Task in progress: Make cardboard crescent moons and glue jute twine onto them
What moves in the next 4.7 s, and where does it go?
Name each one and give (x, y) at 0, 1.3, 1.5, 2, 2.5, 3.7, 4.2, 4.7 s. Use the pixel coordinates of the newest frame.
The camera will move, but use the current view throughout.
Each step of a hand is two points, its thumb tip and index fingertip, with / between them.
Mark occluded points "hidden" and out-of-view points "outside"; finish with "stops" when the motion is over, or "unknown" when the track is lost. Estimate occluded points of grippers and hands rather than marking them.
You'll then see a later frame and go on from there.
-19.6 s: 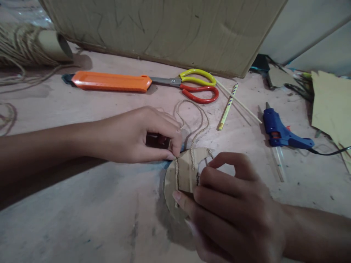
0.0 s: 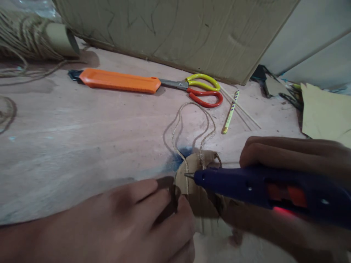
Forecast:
blue hot glue gun: (282, 191) (284, 190) (291, 197) (277, 202) (296, 201) (280, 208) (290, 209) (302, 211)
left hand: (172, 243)/(179, 237) (169, 259)/(191, 235) outside/(193, 242) (175, 260)/(189, 246) (172, 260)/(190, 235) (169, 242)/(195, 226) (165, 239)/(191, 231) (171, 252)/(192, 237)
right hand: (226, 195)/(251, 189) (223, 196)/(264, 191) (223, 194)/(266, 194) (223, 195)/(258, 196) (229, 195)/(270, 196) (233, 199)/(258, 202) unknown

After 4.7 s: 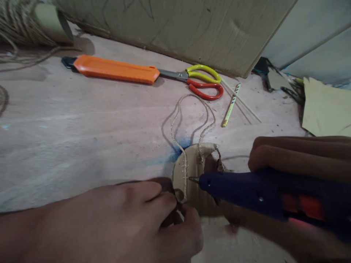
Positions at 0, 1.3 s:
blue hot glue gun: (298, 198) (291, 204)
left hand: (168, 239)/(189, 226) (173, 249)/(190, 228)
right hand: (243, 192)/(262, 188) (228, 210)/(265, 196)

